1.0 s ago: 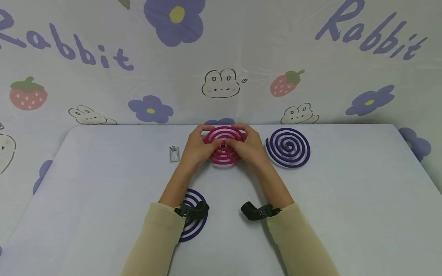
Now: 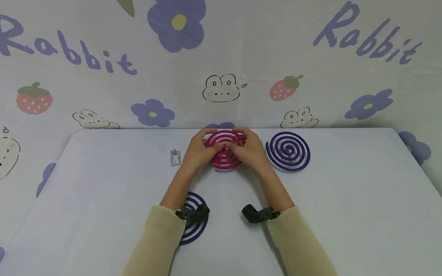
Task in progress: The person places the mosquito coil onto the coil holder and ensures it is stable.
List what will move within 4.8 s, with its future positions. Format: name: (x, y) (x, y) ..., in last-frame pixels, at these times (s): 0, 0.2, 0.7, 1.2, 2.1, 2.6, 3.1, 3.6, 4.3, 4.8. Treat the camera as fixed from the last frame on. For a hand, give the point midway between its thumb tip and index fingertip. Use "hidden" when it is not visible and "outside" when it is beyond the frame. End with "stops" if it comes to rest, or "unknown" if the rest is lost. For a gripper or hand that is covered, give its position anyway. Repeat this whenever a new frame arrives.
left hand: (224, 138) (223, 137) (222, 136) (218, 133) (214, 137) (196, 158) (186, 196) (181, 211) stops
right hand: (233, 137) (233, 137) (235, 135) (237, 132) (228, 132) (216, 144) (198, 184) (195, 206) (198, 206) (198, 208)

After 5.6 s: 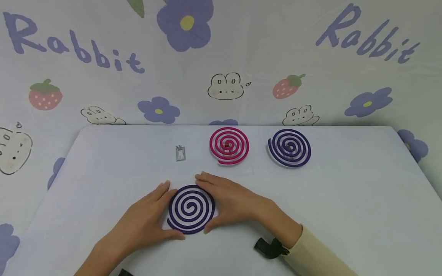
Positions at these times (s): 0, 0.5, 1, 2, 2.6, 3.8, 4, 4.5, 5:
purple mosquito coil: (191, 208) (191, 209) (191, 207) (188, 192) (187, 176) (182, 156) (181, 151) (177, 143) (179, 143)
left hand: (187, 206) (189, 206) (189, 205) (185, 190) (184, 176) (179, 147) (180, 144) (178, 135) (179, 137)
right hand: (205, 199) (206, 201) (206, 198) (203, 186) (198, 164) (194, 144) (194, 140) (188, 130) (189, 132)

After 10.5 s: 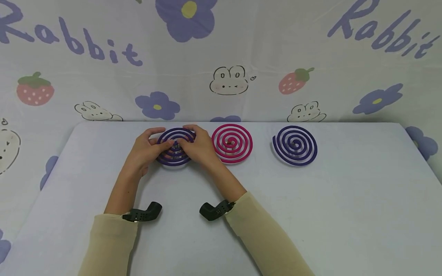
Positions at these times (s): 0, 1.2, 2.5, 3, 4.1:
left hand: (178, 135) (178, 135) (180, 135) (177, 133) (185, 144)
right hand: (189, 134) (188, 134) (189, 133) (188, 129) (213, 143)

